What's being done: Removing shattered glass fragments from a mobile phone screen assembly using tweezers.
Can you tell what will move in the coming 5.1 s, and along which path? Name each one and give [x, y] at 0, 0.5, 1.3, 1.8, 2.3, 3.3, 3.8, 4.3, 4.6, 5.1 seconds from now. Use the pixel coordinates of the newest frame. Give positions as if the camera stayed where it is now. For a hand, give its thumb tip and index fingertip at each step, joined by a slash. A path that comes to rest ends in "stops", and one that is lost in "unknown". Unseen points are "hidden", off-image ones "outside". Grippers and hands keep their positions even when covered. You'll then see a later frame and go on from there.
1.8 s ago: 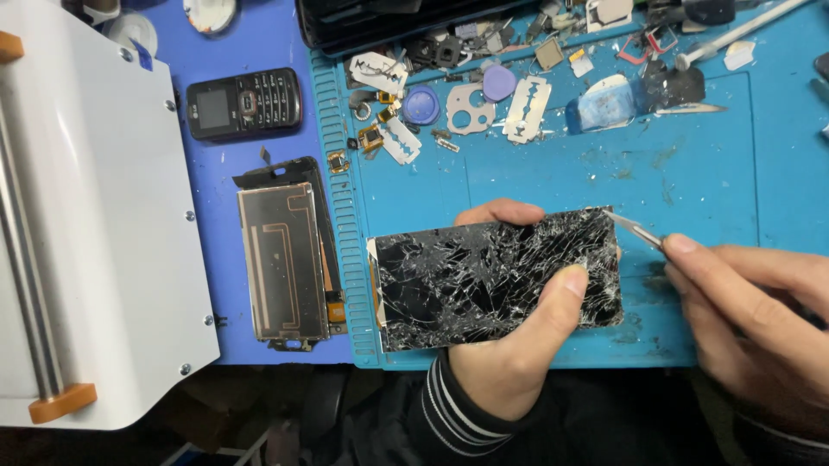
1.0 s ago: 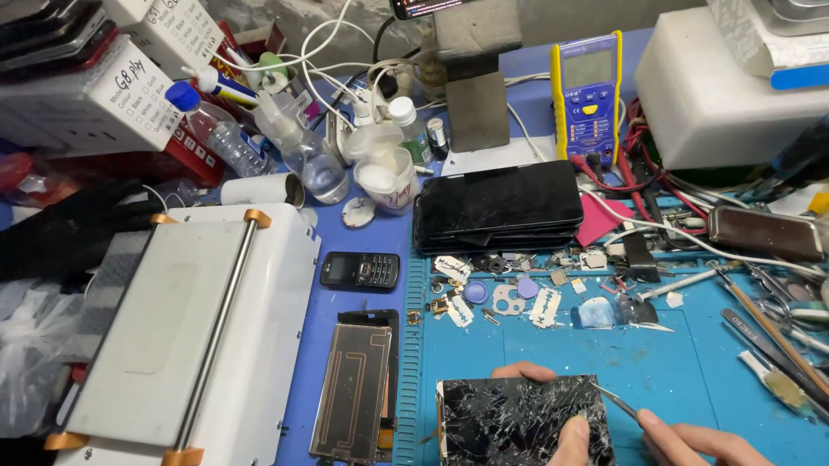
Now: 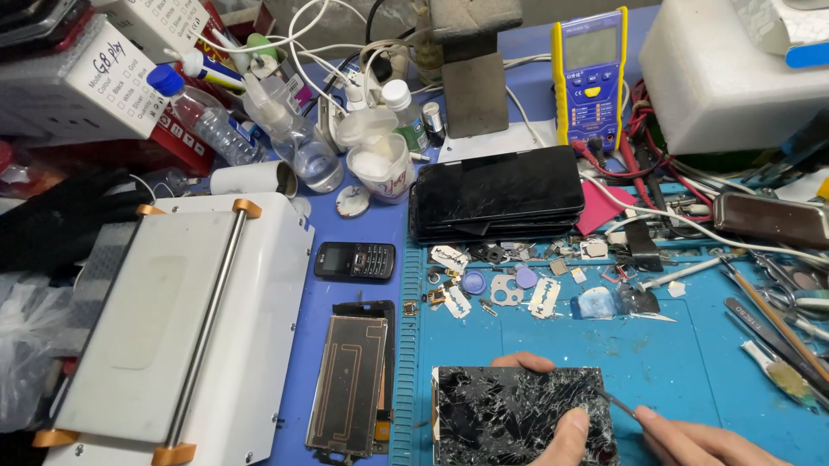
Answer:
metal scalpel: [632, 413] [643, 392] [655, 408] [643, 410] [649, 400] [638, 409] [649, 400] [648, 400] [647, 399] [651, 408]
right hand: outside/[632, 430] [669, 464]/[648, 405] [675, 429]/[673, 430] outside/[640, 419] [668, 443]/[655, 398] outside/[640, 419] [670, 442]/[653, 396] [668, 439]/[653, 397] [669, 438]/[655, 396] [675, 455]/[657, 411]

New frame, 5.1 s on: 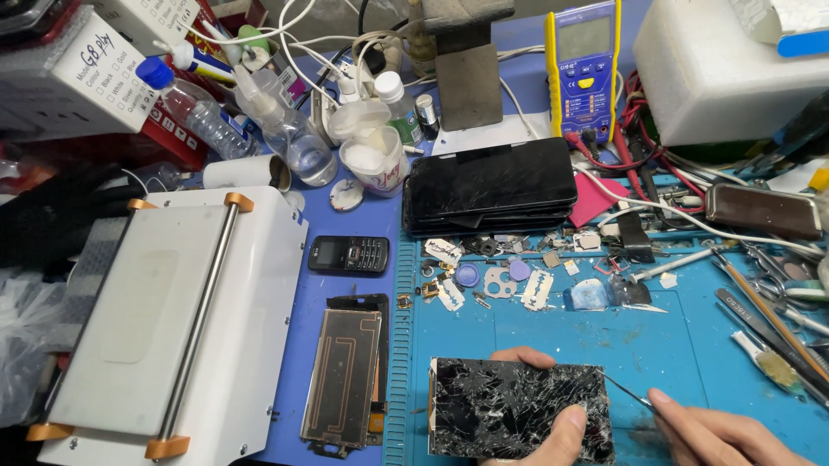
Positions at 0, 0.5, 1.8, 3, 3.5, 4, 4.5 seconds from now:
shattered black phone screen: [519, 412] [519, 411] [519, 411] [516, 411] [518, 415] [532, 400] [534, 401]
metal scalpel: [646, 404] [644, 393] [650, 390] [638, 400] [654, 428] [681, 415] [681, 418]
left hand: [573, 419]/[547, 366] [573, 419]/[548, 364] [572, 422]/[550, 366] [568, 417]/[543, 364] [571, 422]/[546, 371] [585, 410]/[561, 360] [586, 414]/[565, 362]
right hand: [670, 451]/[652, 407] [665, 431]/[650, 388] [670, 433]/[657, 387] [658, 462]/[642, 402] outside/[670, 425] [717, 435]/[688, 404] [724, 452]/[685, 403]

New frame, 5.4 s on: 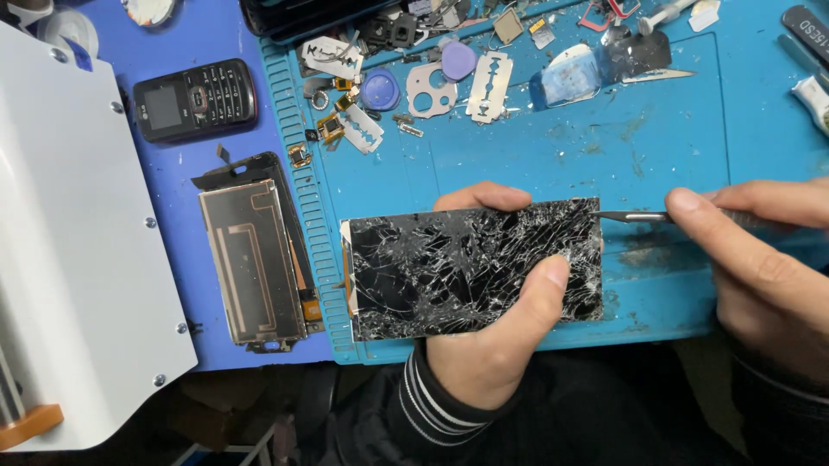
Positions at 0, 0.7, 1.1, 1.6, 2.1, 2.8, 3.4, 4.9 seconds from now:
metal scalpel: [663, 217] [663, 220] [711, 200] [680, 214] [658, 213] [653, 216] stops
left hand: [555, 270]/[520, 201] [553, 275]/[519, 190] [541, 268]/[496, 197] [545, 270]/[505, 200] [547, 273]/[504, 198] [550, 276]/[513, 203] [551, 272]/[506, 201] [555, 276]/[513, 204]
right hand: [720, 243]/[677, 209] [714, 241]/[672, 210] [723, 217]/[732, 181] [718, 257]/[695, 208] [717, 264]/[668, 220] [715, 262]/[665, 225] [706, 268]/[655, 219] [715, 282]/[654, 220]

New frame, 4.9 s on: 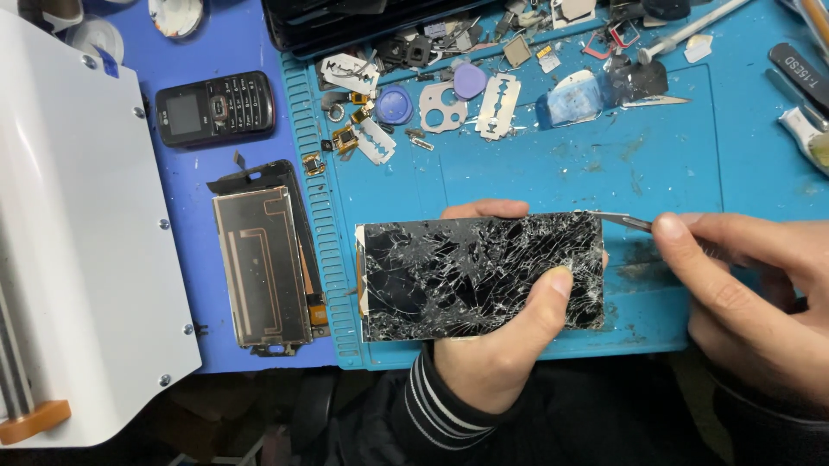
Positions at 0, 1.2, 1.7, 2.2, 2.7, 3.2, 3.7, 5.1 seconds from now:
metal scalpel: [649, 227] [658, 229] [655, 231] [672, 223] [673, 224] [672, 231] [665, 230] [697, 227]
left hand: [562, 280]/[523, 210] [561, 288]/[525, 221] [564, 288]/[524, 212] [555, 276]/[508, 203] [559, 277]/[511, 205] [557, 277]/[510, 208] [557, 279]/[506, 205] [551, 281]/[503, 210]
right hand: [712, 292]/[656, 231] [718, 269]/[670, 234] [714, 284]/[667, 238] [721, 258]/[687, 222] [732, 253]/[684, 224] [726, 262]/[684, 232] [723, 255]/[678, 232] [743, 273]/[714, 226]

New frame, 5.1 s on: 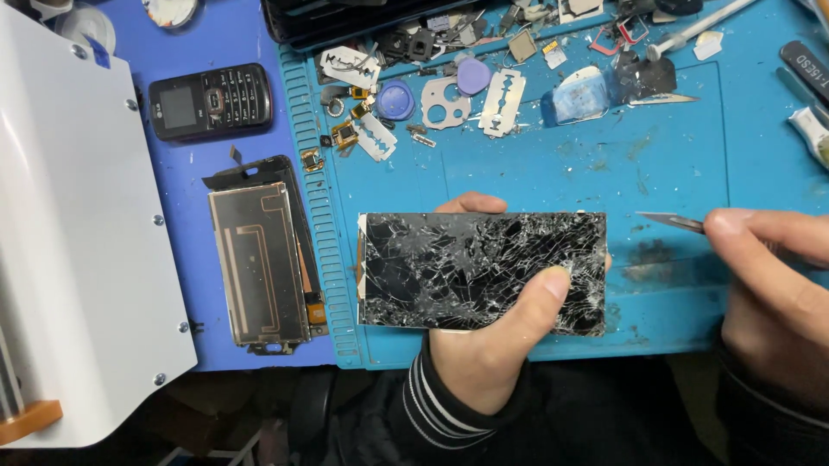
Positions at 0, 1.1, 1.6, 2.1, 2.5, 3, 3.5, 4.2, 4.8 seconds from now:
shattered black phone screen: [482, 272] [486, 289] [486, 282] [487, 270] [488, 276] [474, 287] [470, 286] [488, 298] [487, 298]
metal scalpel: [700, 227] [664, 230] [664, 235] [658, 234] [661, 241] [639, 215] [642, 210] [659, 215] [667, 214]
left hand: [552, 282]/[503, 210] [568, 291]/[558, 212] [563, 291]/[531, 216] [561, 287]/[525, 209] [563, 293]/[526, 212] [551, 304]/[506, 219] [537, 299]/[498, 220] [562, 312]/[519, 233] [571, 318]/[524, 231]
right hand: [746, 274]/[717, 226] [732, 277]/[679, 236] [727, 257]/[676, 239] [721, 274]/[675, 235] [727, 298]/[677, 240] [673, 248]/[646, 220] [677, 257]/[645, 220] [689, 271]/[662, 232] [721, 256]/[691, 213]

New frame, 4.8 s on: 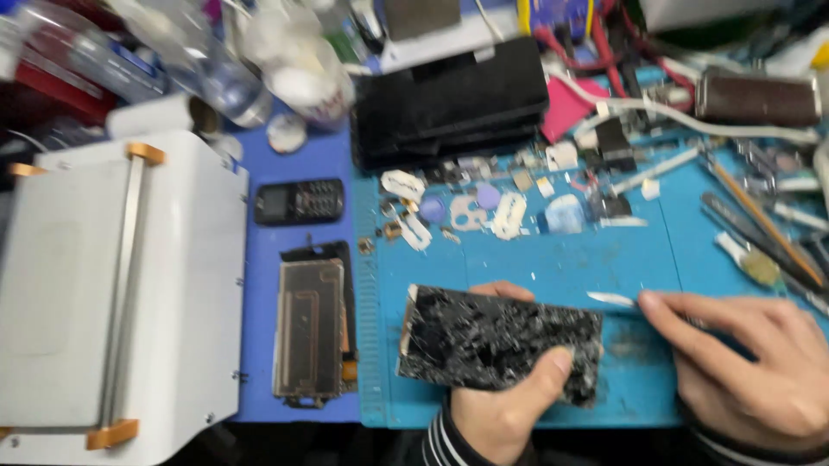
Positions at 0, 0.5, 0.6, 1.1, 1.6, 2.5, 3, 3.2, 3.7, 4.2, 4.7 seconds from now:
metal scalpel: [635, 304] [657, 324] [657, 323] [653, 327] [656, 323] [648, 330] [651, 333] [651, 333] [648, 333] [656, 329] [648, 328]
left hand: [559, 360]/[525, 299] [552, 349]/[524, 291] [551, 345]/[524, 290] [553, 345]/[524, 288] [560, 353]/[537, 295] stops
right hand: [681, 341]/[648, 302] [698, 342]/[660, 322] [692, 341]/[661, 320] [699, 354]/[656, 327] [704, 353]/[661, 322] [704, 361]/[655, 330] [693, 338]/[654, 337] [690, 343]/[653, 334] [686, 344]/[651, 333] [707, 360]/[659, 327] [701, 356]/[653, 326]

